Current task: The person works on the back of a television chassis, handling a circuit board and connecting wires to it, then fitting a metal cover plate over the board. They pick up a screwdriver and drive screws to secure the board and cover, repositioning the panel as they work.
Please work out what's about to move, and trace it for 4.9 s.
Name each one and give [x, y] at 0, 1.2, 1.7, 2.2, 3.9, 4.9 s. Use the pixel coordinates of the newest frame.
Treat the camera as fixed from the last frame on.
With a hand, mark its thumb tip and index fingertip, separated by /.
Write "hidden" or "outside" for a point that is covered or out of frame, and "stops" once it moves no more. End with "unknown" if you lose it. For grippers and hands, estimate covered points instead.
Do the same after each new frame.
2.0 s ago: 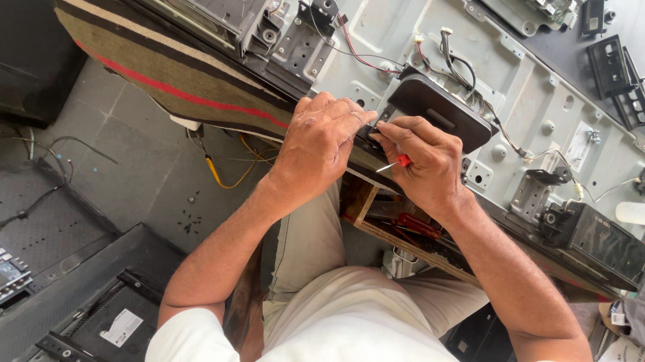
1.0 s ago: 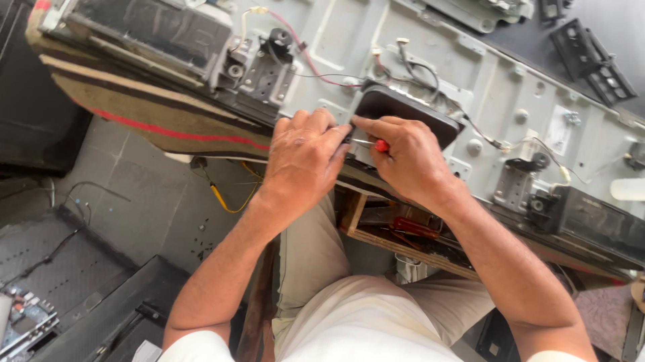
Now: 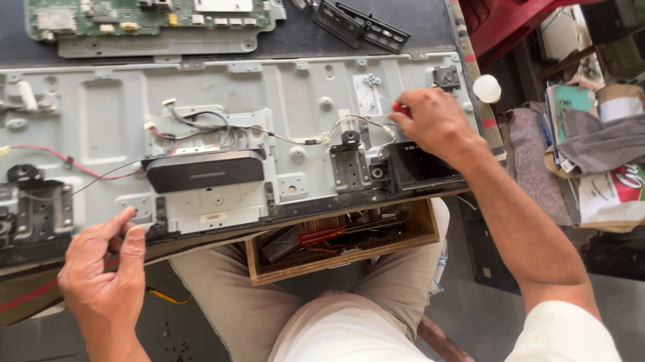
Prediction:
small red screwdriver: [399, 108] [412, 117] stops
large orange-handled screwdriver: [324, 235] [324, 235] [324, 235] [324, 235] [325, 234] [405, 175]
white plastic squeeze bottle: [487, 88] [458, 12] [443, 18] stops
left hand: [140, 227]/[129, 217] [110, 217]/[103, 188] [87, 223]/[94, 223] [285, 123]/[280, 116] [306, 91]/[279, 107] [243, 215]/[256, 203]
right hand: [393, 117]/[403, 112] [455, 8]/[454, 0] unknown

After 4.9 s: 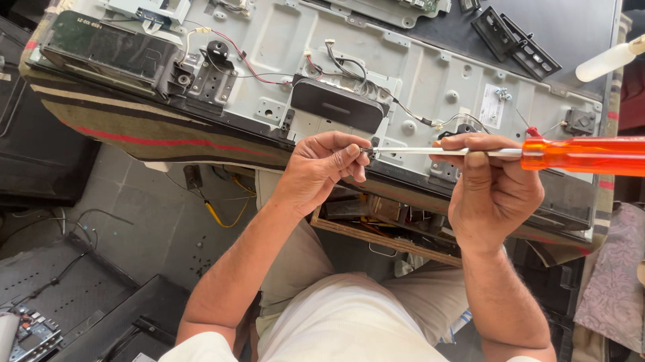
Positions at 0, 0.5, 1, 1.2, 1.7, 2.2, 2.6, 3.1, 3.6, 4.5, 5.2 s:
large orange-handled screwdriver: [539, 154] [525, 169] [506, 103] [471, 95] [454, 89] [455, 86] [453, 87] [445, 88] [438, 87] [448, 78] [442, 86]
small screw: [369, 150] [370, 145] [389, 143] [376, 144] [374, 142] hidden hidden hidden hidden hidden hidden
left hand: [352, 149]/[364, 145] [355, 142]/[370, 140] [347, 147]/[336, 103] [356, 161]/[343, 106] [369, 172]/[355, 112] [372, 172]/[365, 119] [374, 172]/[368, 123] [373, 172]/[367, 125] [374, 172]/[371, 130] [368, 160]/[368, 127] [391, 140]/[389, 131]
right hand: [475, 150]/[471, 143] [461, 155]/[456, 153] [449, 122]/[442, 117] [426, 118]/[420, 115] [413, 116]/[411, 115] [402, 118]/[401, 110] [400, 122]/[394, 114] [397, 121]/[392, 114] [395, 123]/[388, 118] [398, 118]/[395, 118] [441, 89]/[486, 19]

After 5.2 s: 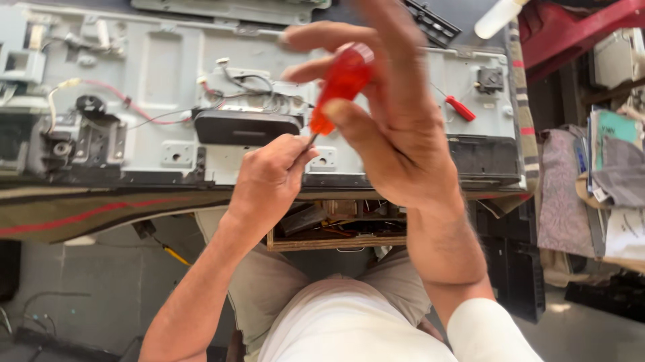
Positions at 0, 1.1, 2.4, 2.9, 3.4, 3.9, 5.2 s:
large orange-handled screwdriver: [333, 101] [304, 82] hidden hidden [333, 92] [435, 127] [323, 188]
black module with metal cover plate: [247, 129] [247, 129] [247, 129] [247, 129] [247, 129] [247, 129] [253, 181]
left hand: [314, 152]/[310, 143] [302, 154]/[300, 150] unknown
right hand: [326, 112]/[338, 35] [304, 75]/[308, 40] unknown

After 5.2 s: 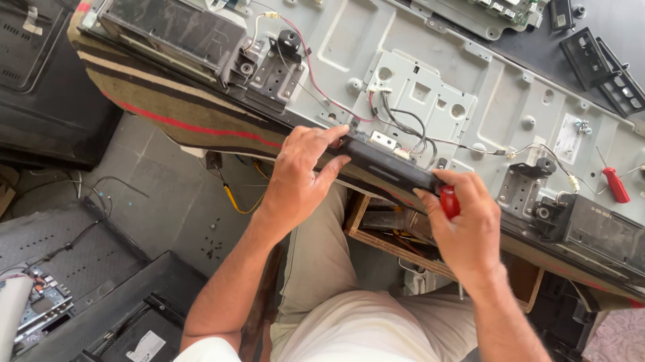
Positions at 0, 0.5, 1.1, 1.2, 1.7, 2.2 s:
large orange-handled screwdriver: [450, 203] [449, 207] [448, 209] [450, 209] [455, 211] [453, 224]
right hand: [422, 192]/[437, 173] [424, 194]/[438, 176] [425, 195]/[438, 178] [426, 193]/[441, 177] [431, 195]/[444, 183] [428, 206]/[459, 179]

